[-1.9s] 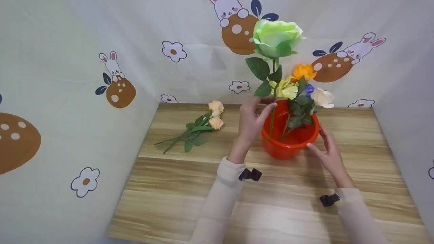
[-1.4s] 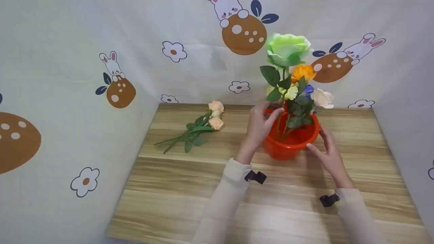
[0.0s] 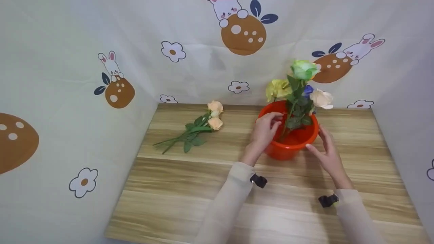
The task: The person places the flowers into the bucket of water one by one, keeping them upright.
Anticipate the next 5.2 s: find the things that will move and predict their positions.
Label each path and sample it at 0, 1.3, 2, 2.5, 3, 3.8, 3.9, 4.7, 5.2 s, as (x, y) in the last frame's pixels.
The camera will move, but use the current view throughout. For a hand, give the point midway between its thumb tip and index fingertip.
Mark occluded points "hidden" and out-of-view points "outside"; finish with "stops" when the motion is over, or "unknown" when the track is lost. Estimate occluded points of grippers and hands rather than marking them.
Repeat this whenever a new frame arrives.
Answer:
left hand: (279, 120) (241, 118) (204, 122) (189, 126) (183, 134) (180, 139) (180, 139) (180, 140) (179, 136)

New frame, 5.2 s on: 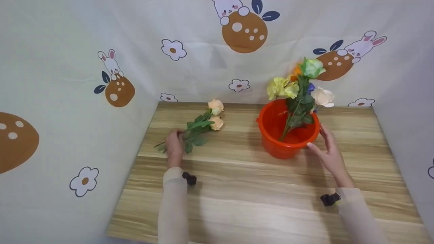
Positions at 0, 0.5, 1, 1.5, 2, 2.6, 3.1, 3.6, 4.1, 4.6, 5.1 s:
white tulip: (205, 119) (206, 114) (210, 108) (213, 105) (220, 103) (232, 106) (243, 104) (257, 96) (270, 82) (288, 74) (292, 70)
left hand: (180, 135) (183, 130) (187, 129) (194, 129) (199, 129) (209, 132) (221, 130) (234, 124) (248, 117) (263, 110) (271, 109)

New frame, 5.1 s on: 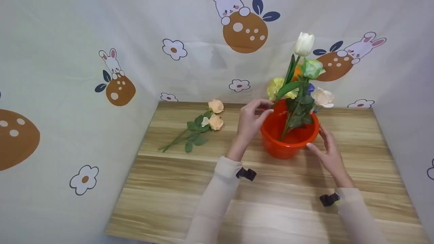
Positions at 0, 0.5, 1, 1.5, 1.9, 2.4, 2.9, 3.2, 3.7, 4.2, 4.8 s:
white tulip: (292, 70) (287, 69) (288, 77) (293, 82) (305, 96) stops
left hand: (271, 109) (274, 109) (275, 115) (274, 119) (272, 120) (265, 118) (254, 114) (245, 113) (228, 115) (208, 125) (184, 139)

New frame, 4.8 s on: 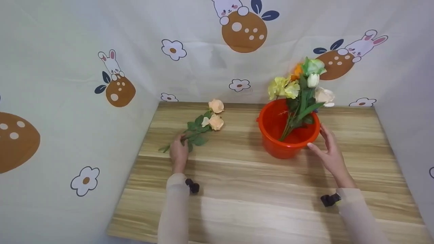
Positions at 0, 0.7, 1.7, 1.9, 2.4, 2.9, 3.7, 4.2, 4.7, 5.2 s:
peach rose: (213, 125) (208, 128) (216, 110) (218, 106) (225, 99) (227, 90) (253, 85) (269, 71) (281, 62) (288, 63)
left hand: (184, 139) (173, 148) (184, 137) (187, 135) (198, 131) (206, 127) (226, 120) (246, 114) (262, 110) (273, 111)

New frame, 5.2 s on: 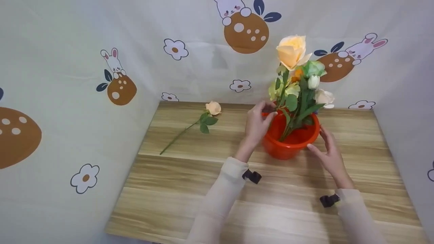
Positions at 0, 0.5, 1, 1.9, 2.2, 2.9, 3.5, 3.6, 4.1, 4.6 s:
peach rose: (289, 64) (292, 73) (295, 77) (296, 93) stops
left hand: (273, 111) (275, 118) (276, 121) (262, 118) (254, 116) (232, 113) (205, 117) (201, 118) (185, 128) (182, 140)

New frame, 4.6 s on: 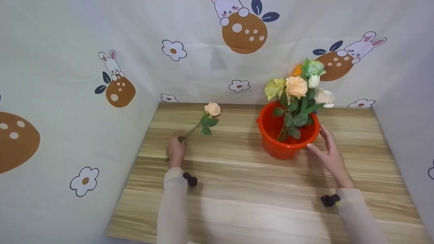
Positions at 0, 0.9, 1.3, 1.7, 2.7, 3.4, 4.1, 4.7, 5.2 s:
peach rose: (210, 112) (211, 109) (214, 101) (218, 96) (245, 75) (271, 61) (297, 48) (302, 42) (303, 55)
left hand: (182, 141) (186, 141) (191, 138) (197, 135) (222, 123) (243, 114) (265, 106) (270, 103) (274, 110)

